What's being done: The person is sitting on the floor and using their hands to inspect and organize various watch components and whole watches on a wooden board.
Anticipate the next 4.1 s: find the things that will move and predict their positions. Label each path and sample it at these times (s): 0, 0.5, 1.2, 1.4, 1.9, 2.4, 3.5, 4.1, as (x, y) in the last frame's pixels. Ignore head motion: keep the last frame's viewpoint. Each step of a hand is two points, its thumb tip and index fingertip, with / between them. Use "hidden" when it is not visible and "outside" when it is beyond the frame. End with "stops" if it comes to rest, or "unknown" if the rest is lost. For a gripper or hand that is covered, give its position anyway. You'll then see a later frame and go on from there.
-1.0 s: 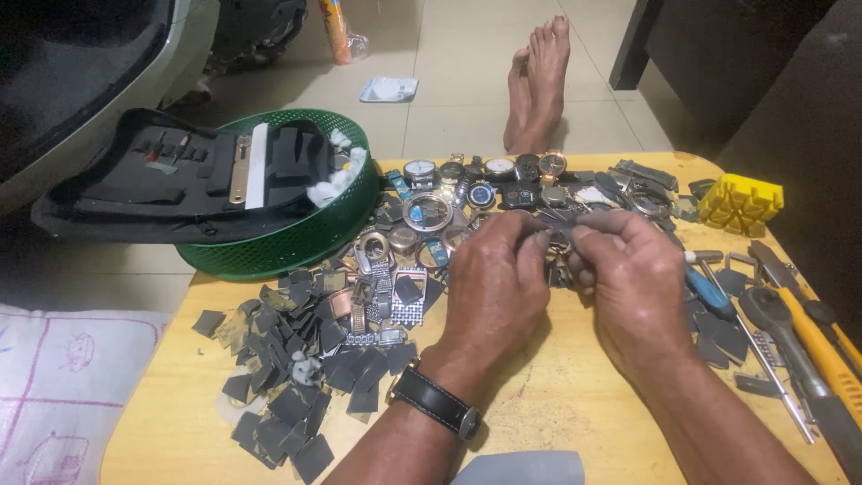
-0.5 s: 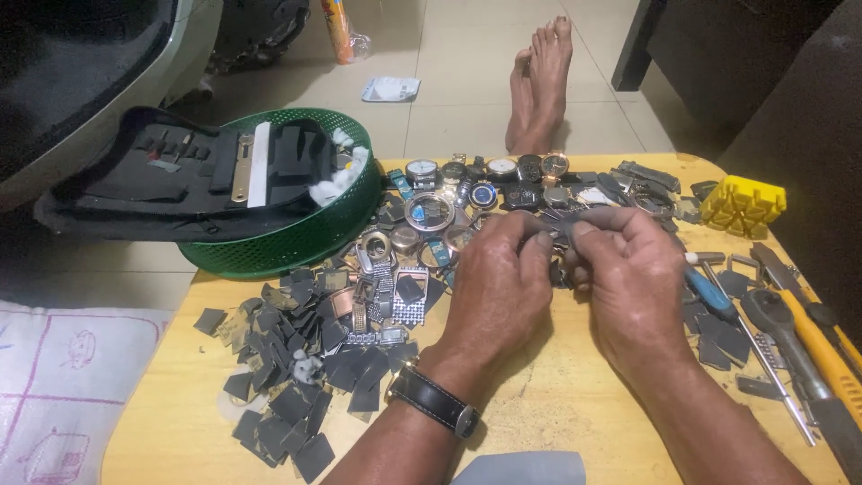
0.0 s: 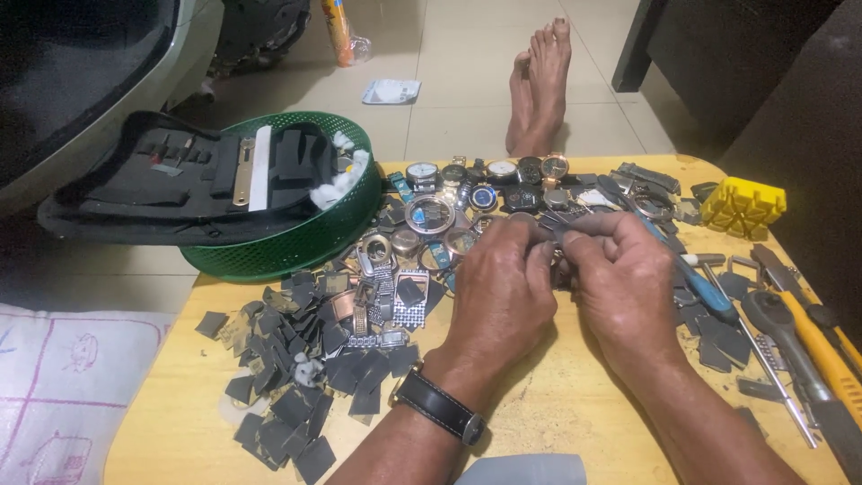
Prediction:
left hand: (536, 244)/(549, 242) (530, 244)/(546, 244) (533, 242)/(555, 237) (539, 240)/(558, 236) (544, 249)/(562, 242) (541, 251)/(555, 248) (541, 254)/(551, 230) (531, 252)/(533, 224)

